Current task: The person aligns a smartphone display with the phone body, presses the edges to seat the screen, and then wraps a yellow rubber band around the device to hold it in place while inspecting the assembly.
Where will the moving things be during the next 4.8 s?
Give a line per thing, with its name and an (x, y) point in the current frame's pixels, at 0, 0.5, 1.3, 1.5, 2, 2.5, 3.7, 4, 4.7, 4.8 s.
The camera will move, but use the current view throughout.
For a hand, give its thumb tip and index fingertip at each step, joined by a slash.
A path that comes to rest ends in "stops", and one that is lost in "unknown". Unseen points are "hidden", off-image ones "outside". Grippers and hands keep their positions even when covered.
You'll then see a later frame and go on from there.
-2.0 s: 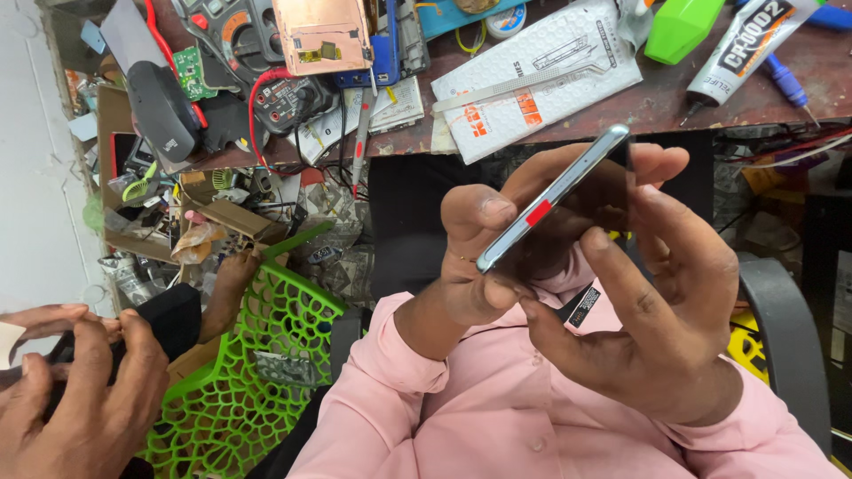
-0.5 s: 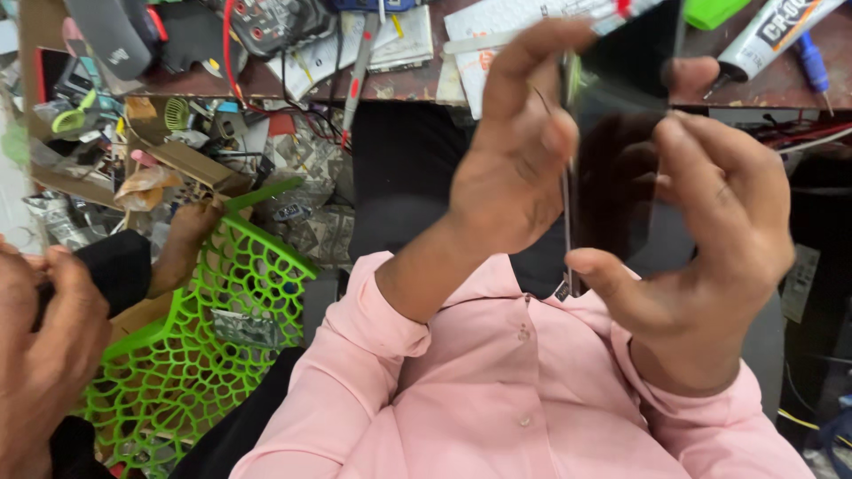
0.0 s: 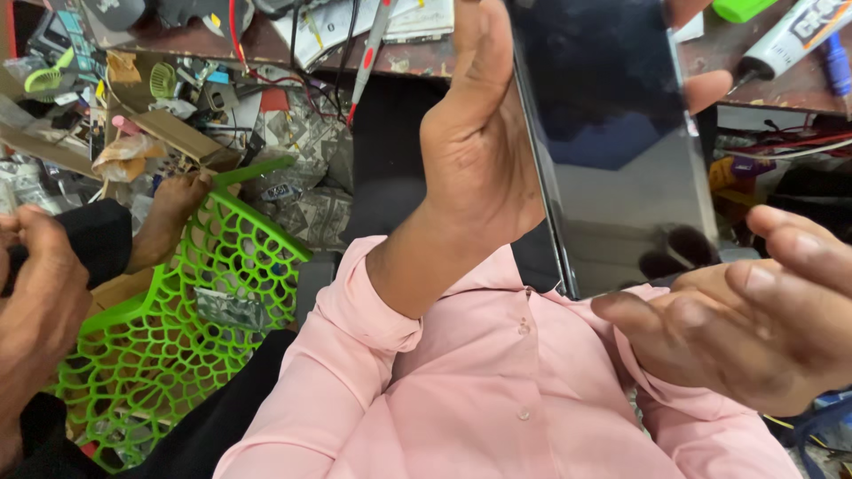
smartphone with black display and open back: (612, 133) (617, 152) (576, 290) (581, 309) (609, 283) (582, 176) (651, 175) (614, 195) (523, 227) (511, 244)
left hand: (488, 12)/outside (530, 77)/(579, 50) (503, 230)/(544, 229) (513, 254)/(549, 257) (541, 227)/(573, 241) (536, 174)/(546, 129) (615, 212)/(608, 186) (580, 229)/(574, 212) (482, 230)/(479, 198) (465, 236)/(465, 207)
right hand: (594, 293)/(683, 305) (643, 273)/(653, 265) (588, 369)/(600, 363) (594, 376)/(605, 372) (633, 365)/(623, 353) (617, 255)/(607, 247) (676, 204)/(684, 202) (649, 209)/(652, 215) (566, 273)/(575, 273) (545, 289)/(553, 290)

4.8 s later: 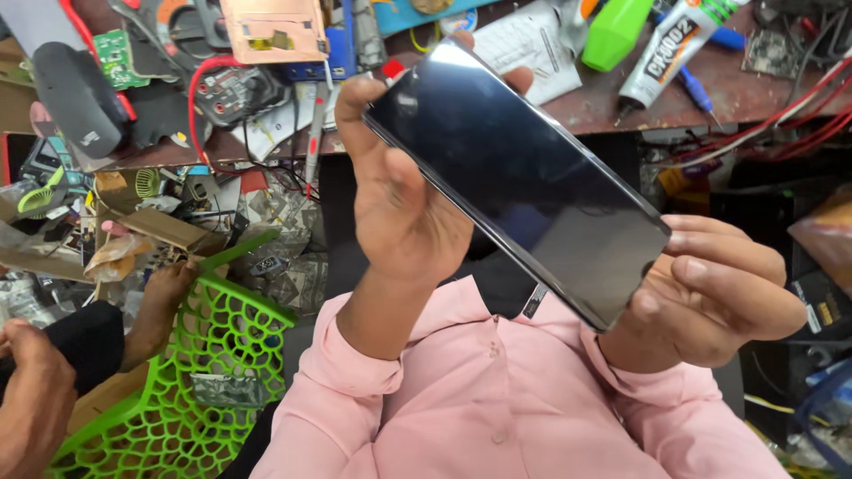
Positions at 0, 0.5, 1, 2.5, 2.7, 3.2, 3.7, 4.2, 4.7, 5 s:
smartphone with black display and open back: (519, 181) (215, 288) (75, 344) (760, 357) outside hidden hidden hidden hidden hidden
left hand: (393, 172)/(382, 101) (84, 245)/(109, 196) outside outside/(504, 197) unknown
right hand: (625, 288)/(644, 285) (301, 397)/(320, 384) (179, 473)/(228, 444) outside outside unknown

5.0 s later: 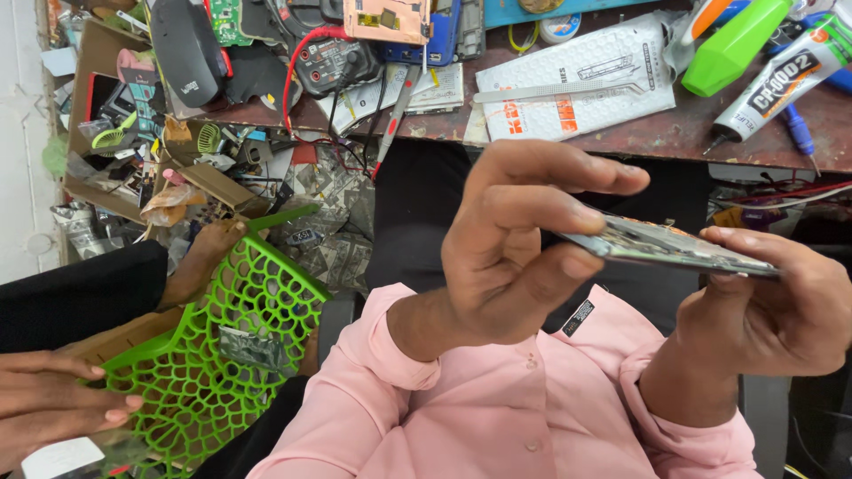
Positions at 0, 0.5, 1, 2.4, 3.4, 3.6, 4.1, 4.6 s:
smartphone with black display and open back: (662, 245) (496, 314) (384, 359) outside outside outside outside outside
left hand: (576, 254)/(578, 212) (352, 292)/(377, 250) (278, 321)/(280, 289) outside outside outside outside outside
right hand: (722, 259)/(820, 253) (580, 359)/(659, 355) (467, 420)/(520, 401) outside outside outside outside outside

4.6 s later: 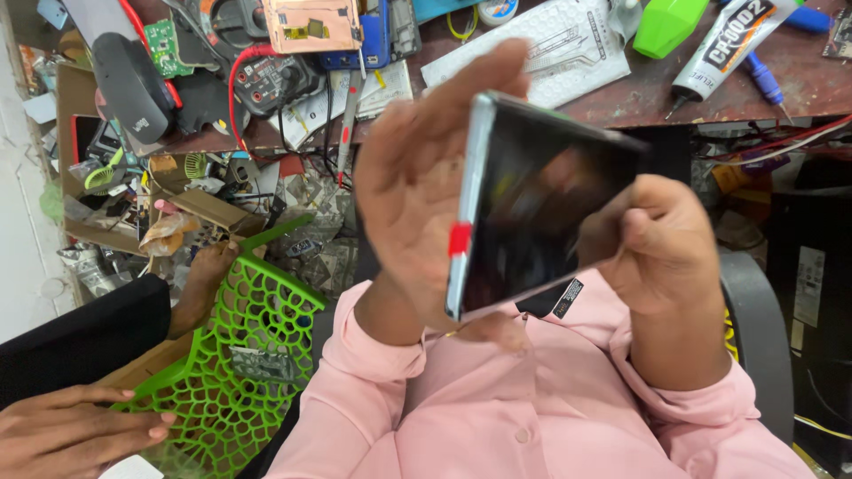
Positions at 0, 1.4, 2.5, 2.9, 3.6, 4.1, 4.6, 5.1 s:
smartphone with black display and open back: (543, 206) (556, 132) (618, 217) (645, 215) (560, 207) (560, 224) (558, 241) (549, 265)
left hand: (521, 343)/(396, 106) (569, 154)/(435, 36) (689, 292)/(506, 188) (715, 287)/(534, 195) (527, 211)/(472, 114) (492, 211)/(526, 153) (496, 235)/(491, 147) (504, 271)/(473, 164)
right hand: (642, 217)/(616, 230) (684, 247)/(800, 279) (766, 259)/(779, 272) (762, 249)/(791, 256) (669, 250)/(755, 303) (660, 291)/(737, 336) (658, 304)/(724, 349) (673, 329)/(750, 391)

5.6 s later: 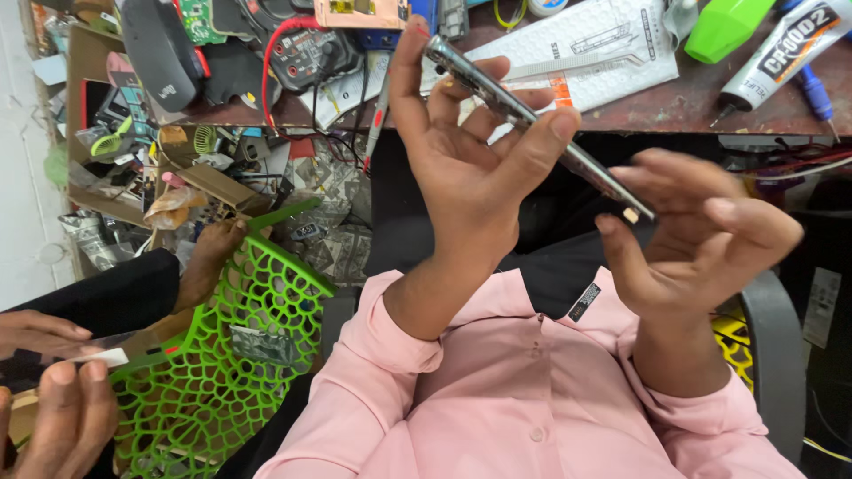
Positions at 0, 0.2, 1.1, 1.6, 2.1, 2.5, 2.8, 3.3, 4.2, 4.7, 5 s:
smartphone with black display and open back: (539, 126) (530, 119) (575, 104) (611, 98) (613, 126) (658, 146) (667, 203) (706, 353) (703, 334) (683, 343) (683, 308)
left hand: (560, 128)/(424, 48) (559, 136)/(404, 49) (612, 158)/(612, 88) (660, 156)/(658, 48) (679, 194)/(709, 106) (670, 210)/(697, 159) (672, 212)/(729, 160) (689, 206)/(828, 148) (682, 257)/(839, 139) (685, 301)/(827, 150) (730, 244)/(832, 122)
right hand: (611, 212)/(712, 205) (608, 207)/(701, 199) (663, 229)/(726, 158) (693, 213)/(760, 156) (689, 224)/(792, 177) (689, 208)/(792, 179) (708, 208)/(772, 155) (708, 208)/(753, 164) (733, 204)/(757, 161) (753, 202)/(772, 162) (772, 192)/(783, 157)

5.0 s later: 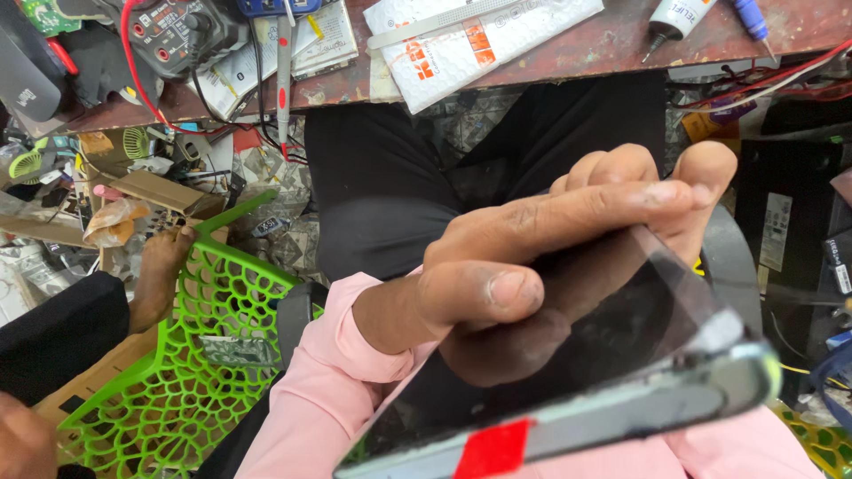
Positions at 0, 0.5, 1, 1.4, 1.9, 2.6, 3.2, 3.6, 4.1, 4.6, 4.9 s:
smartphone with black display and open back: (566, 353) (582, 155) (543, 81) (607, 45) outside outside (602, 4) (695, 102) (757, 134) (776, 154) (797, 172)
left hand: (576, 317)/(658, 189) (605, 227)/(619, 176) (628, 169)/(636, 64) (645, 134)/(653, 32) (547, 107)/outside (697, 60)/outside (670, 61)/outside (715, 151)/(720, 60) (731, 186)/(784, 57) (730, 201)/(807, 87) (735, 213)/(818, 110)
right hand: (649, 217)/(660, 178) (662, 221)/(721, 153) (664, 196)/(741, 142) (698, 171)/(783, 104) (606, 189)/(636, 64) (759, 96)/(728, 51) (625, 152)/(655, 94) (805, 109)/outside (796, 147)/(778, 112) (810, 163)/(810, 115) (822, 185)/(810, 139)

